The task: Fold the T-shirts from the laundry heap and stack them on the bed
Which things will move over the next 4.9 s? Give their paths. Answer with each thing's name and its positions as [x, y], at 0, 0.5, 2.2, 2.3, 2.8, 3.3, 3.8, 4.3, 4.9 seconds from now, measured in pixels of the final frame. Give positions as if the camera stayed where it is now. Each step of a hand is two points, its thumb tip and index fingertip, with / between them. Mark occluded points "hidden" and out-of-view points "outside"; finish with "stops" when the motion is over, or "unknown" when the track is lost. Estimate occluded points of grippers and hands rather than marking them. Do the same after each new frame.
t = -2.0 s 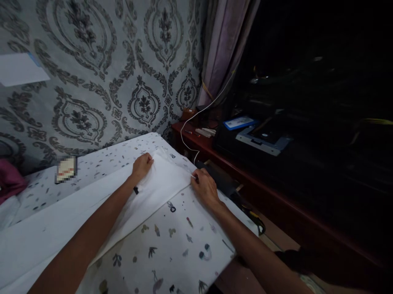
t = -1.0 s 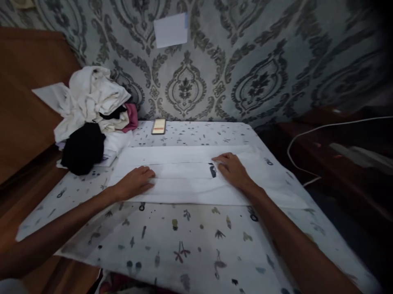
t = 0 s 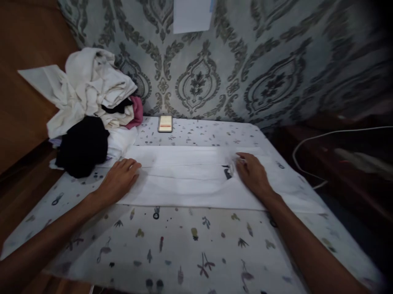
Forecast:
white T-shirt with small dark print: [206, 176] [203, 176] [185, 176] [184, 177] [204, 177] [205, 177] [225, 181] [232, 182] [236, 182]
left hand: [137, 173]/[141, 169] [147, 177]/[143, 160] unknown
right hand: [238, 162]/[235, 154] [227, 167]/[222, 157] [231, 165]/[236, 157] [232, 165]/[237, 157] [135, 217]/[138, 204] [119, 199]/[116, 194] [193, 198]/[190, 195] [235, 203]/[228, 196] [245, 207]/[232, 192]

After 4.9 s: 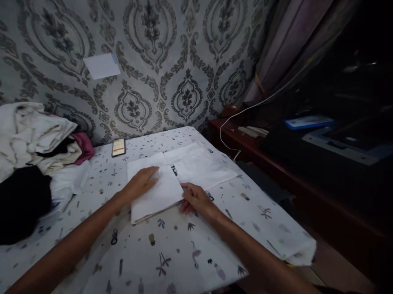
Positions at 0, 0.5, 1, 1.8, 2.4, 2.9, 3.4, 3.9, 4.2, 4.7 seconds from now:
white T-shirt with small dark print: [175, 177] [172, 181] [172, 180] [173, 178] [174, 178] [169, 178] [173, 183] [179, 181] [177, 177] [157, 181]
left hand: [157, 179]/[159, 169] [135, 165]/[135, 162] [133, 161]/[131, 163] [127, 247]/[145, 226] [119, 247]/[134, 225] [173, 184]/[177, 171] [190, 151]/[191, 149] [198, 144]/[203, 144] [188, 137]/[192, 137] [144, 156]/[147, 155]
right hand: [181, 194]/[175, 186] [154, 162]/[151, 158] [153, 161]/[157, 154] [150, 182]/[154, 171] [150, 183]/[154, 171] [208, 170]/[209, 162] [228, 174]/[234, 166] [232, 174]/[232, 173] [224, 169]/[227, 172] [168, 199]/[163, 201]

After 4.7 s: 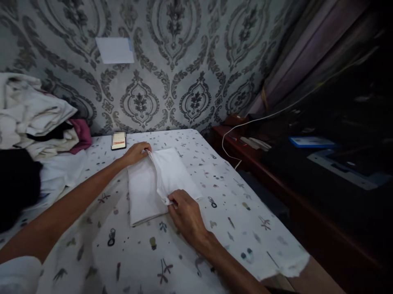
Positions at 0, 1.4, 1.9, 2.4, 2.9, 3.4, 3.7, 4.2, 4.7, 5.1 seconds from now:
white T-shirt with small dark print: [161, 181] [159, 180] [165, 179] [166, 183] [160, 185] [156, 186] [154, 181] [153, 184] [157, 190] [145, 187]
left hand: [147, 153]/[150, 153] [134, 155]/[139, 153] [159, 148]/[160, 149] unknown
right hand: [174, 202]/[169, 205] [134, 200]/[136, 203] [131, 195]/[134, 183] [132, 196]/[136, 182] [188, 198]/[184, 187] [196, 202]/[191, 198] [181, 197]/[176, 182] [173, 200]/[177, 183] [181, 192]/[184, 189] [167, 199]/[163, 198]

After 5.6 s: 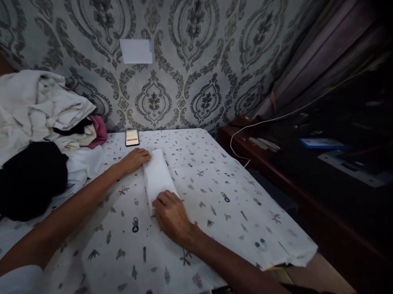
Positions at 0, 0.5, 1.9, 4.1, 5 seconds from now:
white T-shirt with small dark print: [160, 178] [162, 182] [172, 185] [194, 124] [196, 126]
left hand: [143, 158]/[148, 161] [166, 161]/[171, 159] [163, 178]/[165, 167] [179, 126]/[181, 122] [175, 166]/[176, 159]
right hand: [160, 206]/[156, 211] [154, 213]/[152, 212] [184, 177]/[182, 167] [210, 124]/[206, 120] [183, 149]/[182, 144]

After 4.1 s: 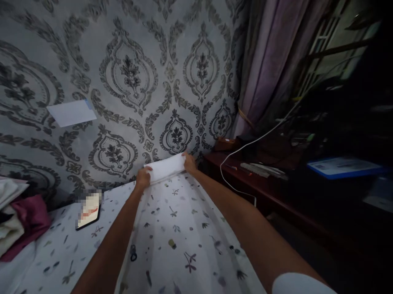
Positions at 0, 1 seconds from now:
left hand: [149, 173]/[151, 168] [140, 259]/[145, 236]
right hand: [186, 161]/[181, 156] [156, 211]/[155, 199]

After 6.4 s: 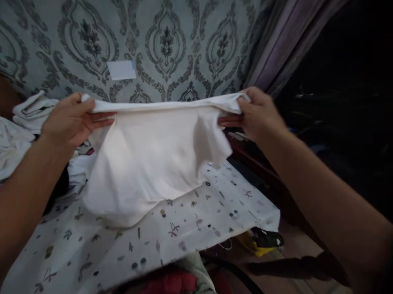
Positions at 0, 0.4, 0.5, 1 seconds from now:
white T-shirt with striped graphic and cuffs: [157, 155] [170, 98] [173, 105] [156, 188]
left hand: [98, 100]/[88, 101] [84, 65]/[66, 67] [80, 83]/[70, 85] [109, 206]/[98, 211]
right hand: [231, 99]/[227, 100] [291, 26]/[276, 23] [291, 56]/[275, 50] [205, 210]/[200, 208]

